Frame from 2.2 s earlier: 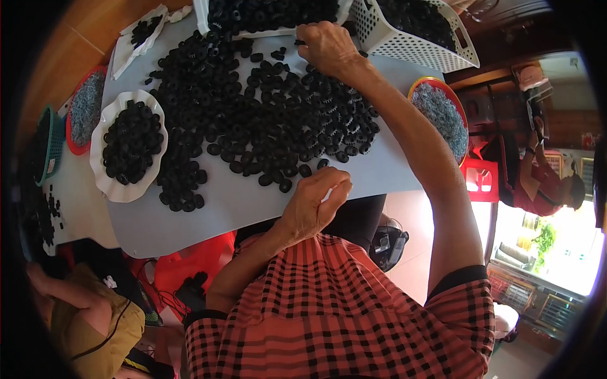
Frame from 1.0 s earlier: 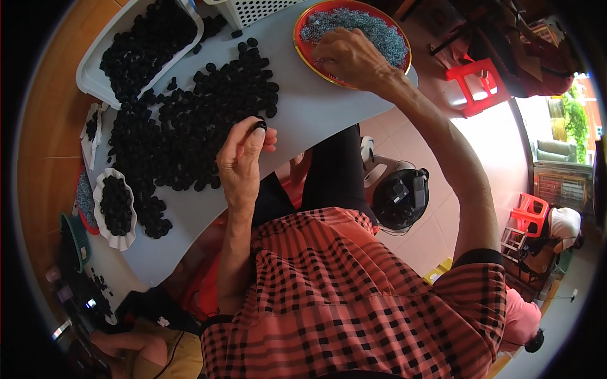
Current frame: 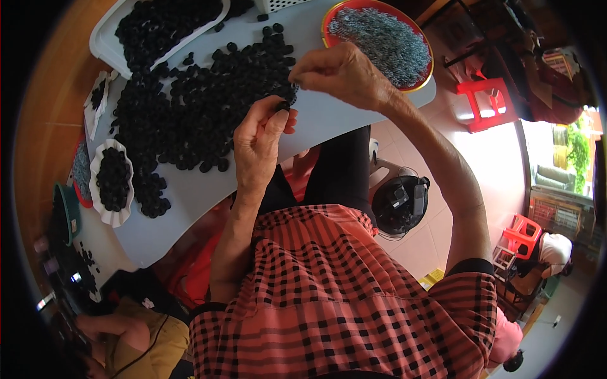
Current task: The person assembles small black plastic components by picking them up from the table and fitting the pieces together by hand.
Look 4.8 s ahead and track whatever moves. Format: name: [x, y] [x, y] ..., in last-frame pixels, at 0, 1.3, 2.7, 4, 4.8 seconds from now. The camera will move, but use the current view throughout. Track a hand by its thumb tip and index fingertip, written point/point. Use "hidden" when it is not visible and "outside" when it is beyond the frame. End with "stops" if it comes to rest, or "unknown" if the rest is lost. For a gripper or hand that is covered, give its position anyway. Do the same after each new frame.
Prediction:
black oval plastic shell: [283, 106] [223, 113] [260, 110] [275, 115] [278, 111]
small metal spring: [295, 88] [222, 111] hidden hidden hidden
left hand: [283, 110]/[286, 103] [220, 118]/[228, 106] [262, 116]/[263, 104] [273, 118]/[279, 112] [277, 114]/[281, 111]
right hand: [301, 82]/[296, 81] [222, 71]/[221, 66] [278, 110]/[274, 99] [286, 111]/[275, 104] [291, 110]/[281, 105]

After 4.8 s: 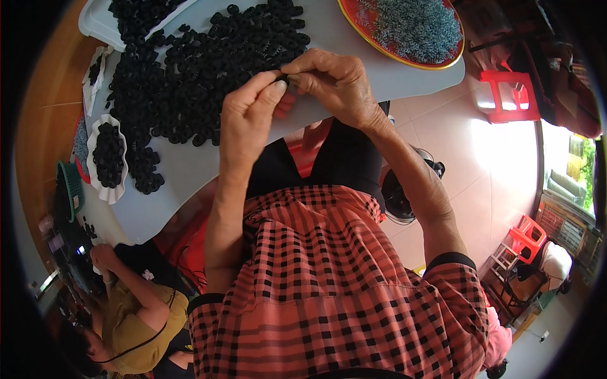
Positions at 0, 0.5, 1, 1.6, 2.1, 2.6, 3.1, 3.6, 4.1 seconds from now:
black oval plastic shell: [283, 79] [280, 74] [283, 78] [283, 80] [277, 61] [271, 40] outside hidden hidden
black oval plastic shell: hidden hidden hidden hidden hidden hidden hidden [175, 37] [195, 41]
left hand: [281, 82]/[287, 78] [275, 79]/[285, 74] [279, 83]/[290, 89] [275, 88]/[292, 98] [293, 81]/[303, 92] [245, 91]/[267, 106] [269, 112]/[282, 119] [276, 115]/[280, 117] [248, 107]/[252, 97]
right hand: [299, 78]/[287, 72] [291, 84]/[280, 65] [281, 105]/[276, 66] [278, 111]/[275, 70] [290, 96]/[283, 67] [255, 67]/[256, 30] unknown

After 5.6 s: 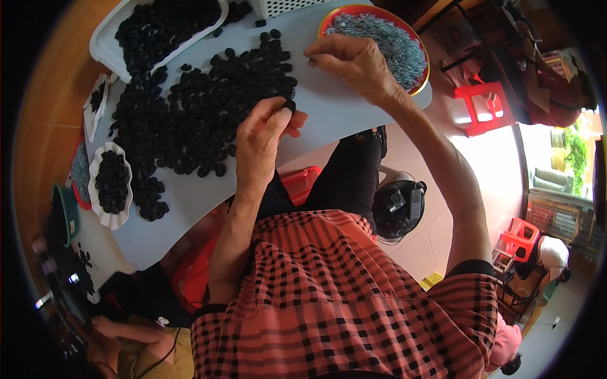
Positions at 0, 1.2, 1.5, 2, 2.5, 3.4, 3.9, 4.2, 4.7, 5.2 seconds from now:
black oval plastic shell: [289, 106] [252, 125] [250, 124] [251, 109] [268, 116] [274, 120] [271, 122] [270, 122] [268, 120] [273, 115]
left hand: [285, 110]/[292, 105] [254, 132]/[254, 121] [254, 133]/[252, 121] [249, 113]/[254, 105] [267, 125]/[271, 116] [272, 126]/[278, 119] [269, 127]/[275, 120] [269, 126]/[274, 121] [266, 124]/[270, 119] [273, 120]/[276, 116]
right hand: [316, 60]/[309, 54] [192, 52]/[187, 49] [188, 63]/[186, 59] [253, 98]/[251, 97] [274, 106]/[269, 108] [279, 114]/[270, 109] [279, 117]/[271, 112] [278, 118]/[271, 113] [277, 118]/[268, 112] [283, 114]/[277, 108]

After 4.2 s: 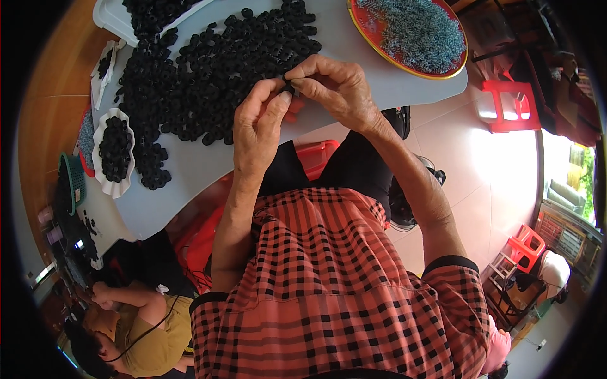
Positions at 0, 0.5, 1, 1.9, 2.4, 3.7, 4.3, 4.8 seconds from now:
black oval plastic shell: [287, 88] [286, 86] [292, 81] [291, 75] [295, 82] [293, 92] [290, 88] [295, 90]
left hand: [285, 92]/[292, 87] [283, 91]/[287, 85] [290, 87]/[294, 83] [287, 82]/[290, 78] [287, 84]/[297, 89] [294, 98]/[287, 107] [287, 91]/[297, 104] [284, 93]/[306, 103]
right hand: [296, 84]/[289, 79] [295, 84]/[286, 78] [303, 80]/[296, 73] [302, 83]/[293, 66] [288, 105]/[286, 70] [301, 93]/[294, 85] [285, 114]/[281, 79] [291, 111]/[287, 79]

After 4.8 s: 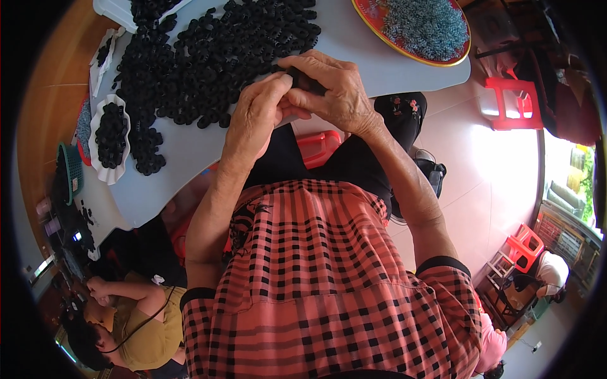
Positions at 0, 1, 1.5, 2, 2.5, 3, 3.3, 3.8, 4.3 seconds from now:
black oval plastic shell: [292, 73] outside hidden hidden hidden hidden hidden hidden hidden
black oval plastic shell: hidden hidden hidden hidden [198, 26] [270, 46] [310, 46] [320, 57] [301, 51]
left hand: [281, 75]/[303, 86] [264, 85]/[290, 93] [266, 81]/[282, 83] [272, 81]/[290, 86] [253, 76]/[269, 73] [265, 50]/[266, 38] [306, 51]/[311, 44] [318, 60]/[328, 55] [300, 54]/[304, 50]
right hand: [287, 95]/[284, 61] outside outside [203, 21]/[193, 19] [208, 27]/[201, 23] [280, 53]/[273, 40] [332, 21]/[328, 14] [363, 8]/[359, 3] [311, 39]/[302, 29]

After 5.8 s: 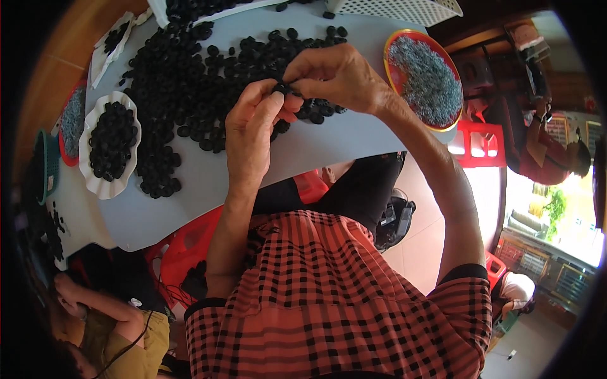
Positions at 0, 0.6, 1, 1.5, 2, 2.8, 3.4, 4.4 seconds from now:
black oval plastic shell: [281, 89] [322, 106] [325, 113] [329, 108] [333, 103] [329, 113] [328, 117] [320, 118]
small black plastic insert: [293, 90] [329, 113] hidden hidden hidden hidden hidden hidden
left hand: [277, 93]/[286, 85] [322, 113]/[324, 111] [325, 118]/[327, 112] [333, 112]/[331, 107] [334, 107]/[334, 104] [327, 118]/[327, 122] [325, 117]/[334, 127] [321, 119]/[325, 126]
right hand: [300, 87]/[290, 79] [333, 106]/[325, 93] [335, 114]/[329, 106] [341, 110]/[337, 101] [341, 108]/[339, 98] [322, 135]/[328, 100] [321, 139]/[322, 106] [326, 138]/[326, 96]

